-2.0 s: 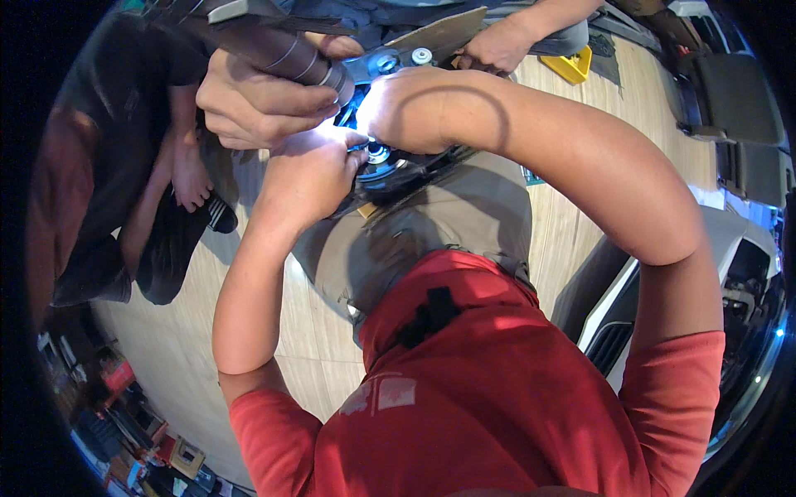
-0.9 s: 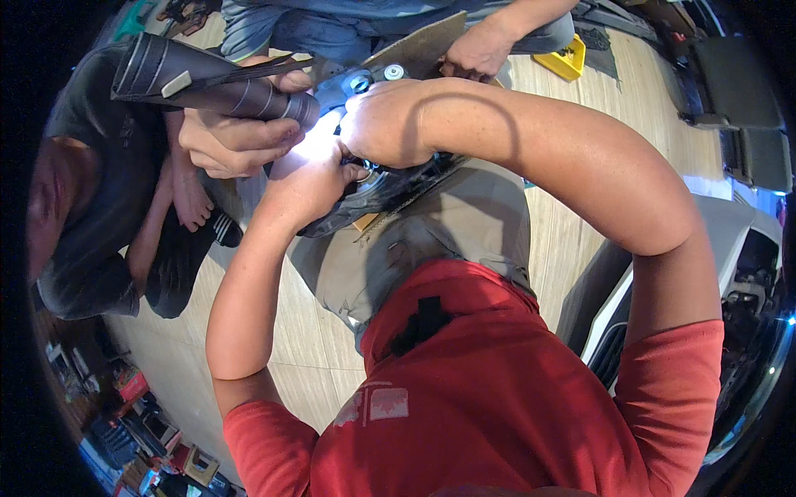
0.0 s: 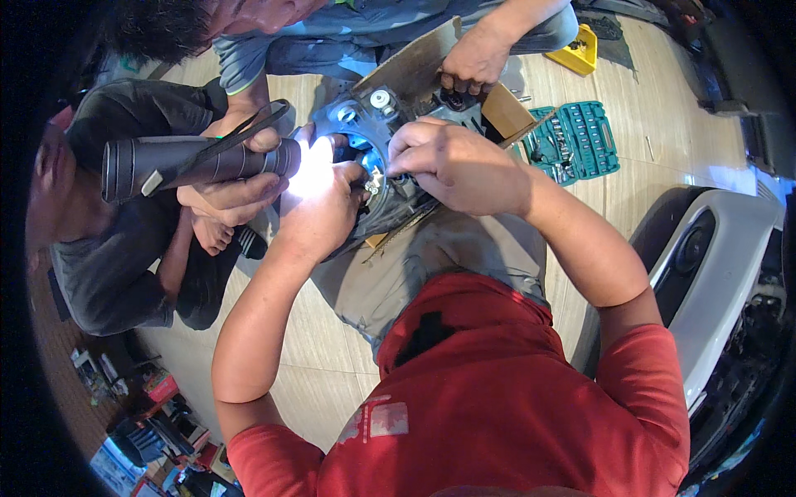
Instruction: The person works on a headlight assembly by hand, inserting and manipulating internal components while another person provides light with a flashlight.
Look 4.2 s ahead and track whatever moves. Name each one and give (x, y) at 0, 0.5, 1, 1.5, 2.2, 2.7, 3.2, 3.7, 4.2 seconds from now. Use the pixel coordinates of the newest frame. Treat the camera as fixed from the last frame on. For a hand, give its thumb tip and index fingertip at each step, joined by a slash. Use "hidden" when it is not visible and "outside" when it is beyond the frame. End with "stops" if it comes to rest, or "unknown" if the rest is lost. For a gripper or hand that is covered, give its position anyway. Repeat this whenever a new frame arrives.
left hand: (360, 195)/(356, 174) (357, 192)/(354, 177) (346, 201)/(354, 193) (354, 206)/(354, 197) (354, 205)/(358, 198) (352, 201)/(350, 190) (349, 208)/(347, 198) (354, 201)/(345, 197) (359, 206)/(353, 201)
right hand: (417, 175)/(398, 175) (421, 162)/(405, 155) (422, 165)/(407, 159) stops

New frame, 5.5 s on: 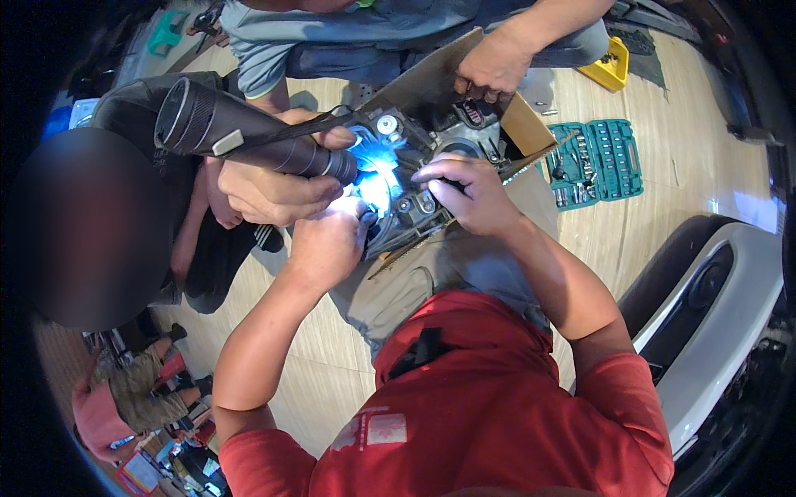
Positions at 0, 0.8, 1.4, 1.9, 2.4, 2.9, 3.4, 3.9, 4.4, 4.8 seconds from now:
black headlight assembly: (404, 178) (404, 177) (405, 178) (392, 203) (387, 194) (395, 180) (389, 191) (389, 188) (391, 189) (400, 181)
left hand: (357, 221)/(364, 214) (342, 231)/(357, 215) (341, 220)/(357, 211) (346, 214)/(352, 210) (306, 233)/(311, 213) (323, 231)/(321, 214) (392, 295)/(378, 258) (388, 293)/(371, 256) (392, 295)/(375, 259) (378, 291)/(371, 258)
right hand: (434, 186)/(419, 180) (434, 186)/(421, 178) (430, 192)/(420, 174) (402, 237)/(385, 204) (395, 224)/(401, 213) (388, 230)/(394, 217) (395, 230)/(405, 217) (399, 230)/(390, 208) (394, 226)/(386, 206) (545, 182)/(546, 145)

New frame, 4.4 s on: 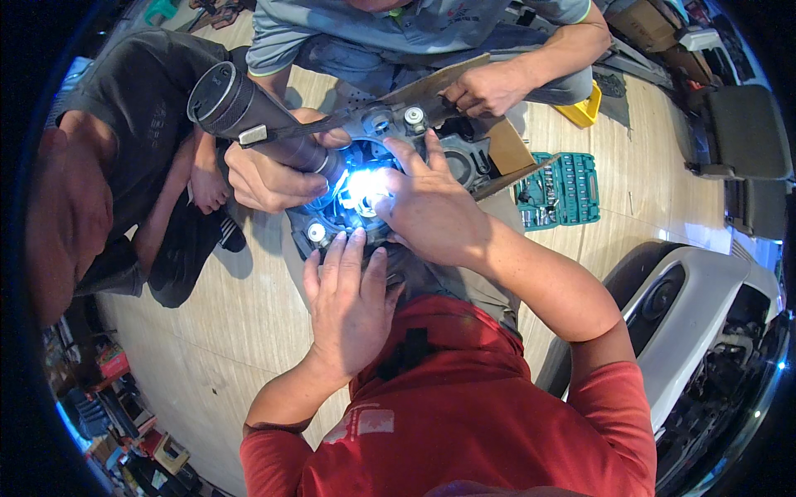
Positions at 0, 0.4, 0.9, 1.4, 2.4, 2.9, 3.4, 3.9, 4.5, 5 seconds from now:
black headlight assembly: (396, 186) (398, 180) (390, 176) (388, 167) (385, 172) (391, 173) (394, 174) stops
black-handled socket driver: hidden hidden hidden hidden (480, 127) (471, 113) (513, 144) (554, 179) (543, 179) (545, 239)
ratchet wrench with dark grip: hidden hidden hidden hidden (456, 109) (474, 109) (494, 111) (555, 150) (553, 151) (582, 211)
left hand: (387, 290)/(378, 251) (371, 287)/(371, 250) (364, 277)/(360, 251) (360, 278)/(355, 255) (341, 273)/(312, 244) (350, 280)/(319, 248) (354, 269)/(330, 241) (402, 274)/(398, 241) (477, 280)/(481, 259) (532, 225)/(531, 232)
right hand: (396, 223)/(390, 202) (540, 193)/(545, 162) (552, 211)/(551, 212) (538, 216)/(536, 221) (538, 170)/(536, 169) (472, 123)/(471, 123) (505, 165)/(505, 173) (541, 197)/(539, 200) (530, 195)/(527, 199) (519, 252)/(510, 250)

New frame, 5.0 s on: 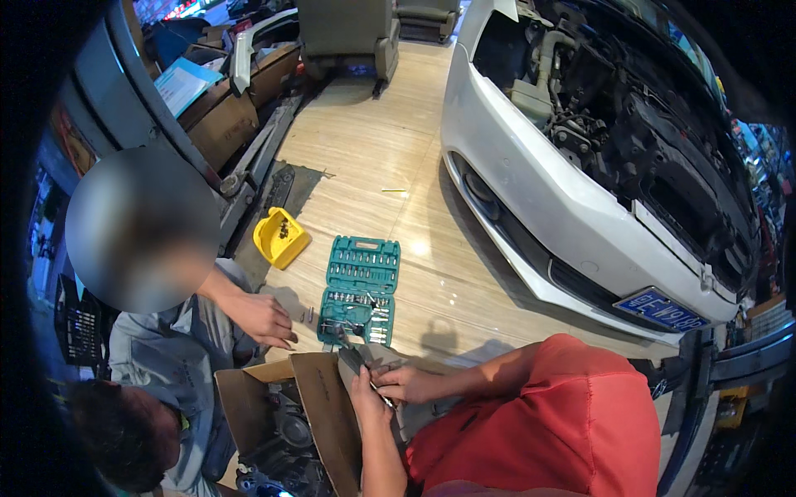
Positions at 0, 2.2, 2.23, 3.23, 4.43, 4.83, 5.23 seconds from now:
black headlight assembly: (280, 454) (280, 454) (280, 454) (310, 473) (307, 474) (310, 471) (301, 469)
black-handled socket driver: (364, 375) outside outside outside outside outside outside
left hand: (361, 367)/(370, 365) outside outside outside stops
right hand: (378, 391)/(379, 392) outside outside outside outside outside outside

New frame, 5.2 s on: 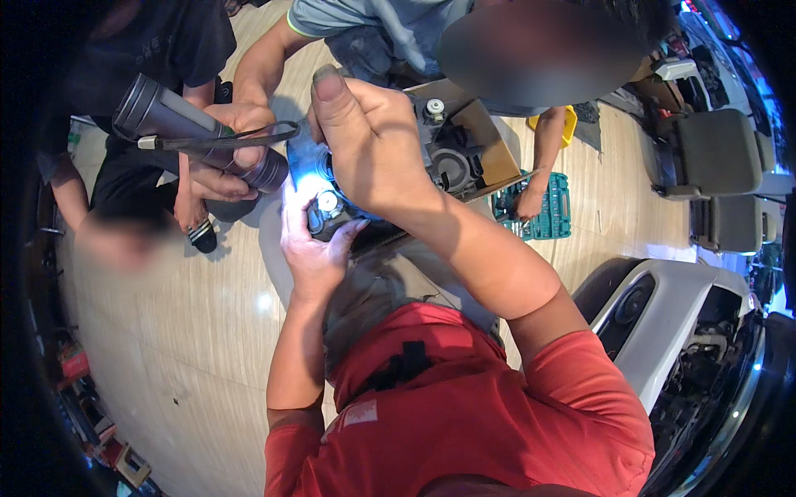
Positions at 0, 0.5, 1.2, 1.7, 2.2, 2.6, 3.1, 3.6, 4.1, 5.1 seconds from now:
black-handled socket driver: (323, 124) (329, 123) (314, 137) (320, 140) (337, 143) (332, 152) (333, 128) (320, 139) (336, 131) (347, 136)
right hand: (313, 79)/(316, 143) (316, 69)/(318, 126) (308, 88)/(321, 150) (294, 98)/(303, 143) (320, 101)/(319, 141) (309, 107)/(336, 163) (335, 71)/(314, 126) (306, 103)/(294, 122) (316, 156)/(310, 118) (295, 164)/(303, 128)

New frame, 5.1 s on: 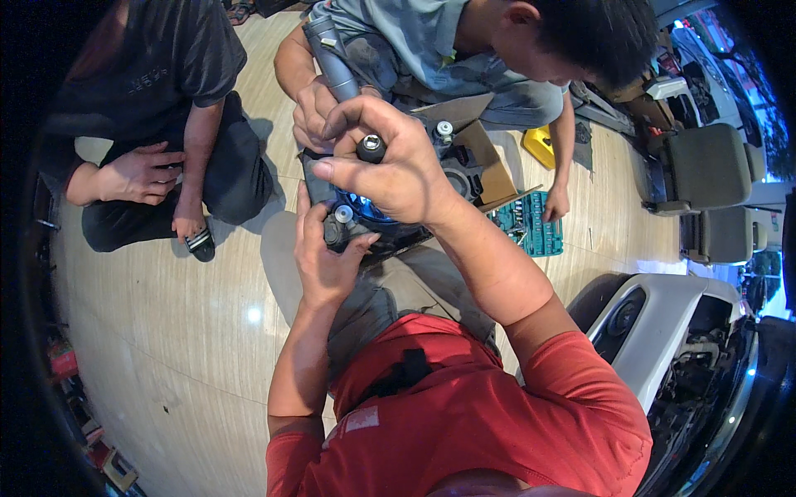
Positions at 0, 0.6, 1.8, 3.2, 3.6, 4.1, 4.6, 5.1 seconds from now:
black headlight assembly: (389, 195) (391, 192) (394, 192) (408, 197) stops
black-handled socket driver: (371, 150) (375, 146) (362, 147) (357, 160) (368, 160) (381, 160) stops
ratchet wrench with dark grip: hidden hidden (597, 99) hidden (474, 124) (459, 158) (460, 155) (439, 155)
left hand: (372, 235)/(329, 202) (370, 236)/(331, 201) (366, 236)/(327, 198) (366, 173)/(360, 145) (374, 178)/(364, 148) (386, 181)/(378, 148) (381, 179)/(371, 146) (375, 176)/(372, 142)
right hand: (320, 173)/(329, 139) (333, 181)/(331, 136) (371, 140)/(346, 115) (522, 150)/(521, 130) (430, 132)/(415, 127) (387, 113)/(400, 158) (417, 135)/(395, 110) (426, 161)/(394, 121)

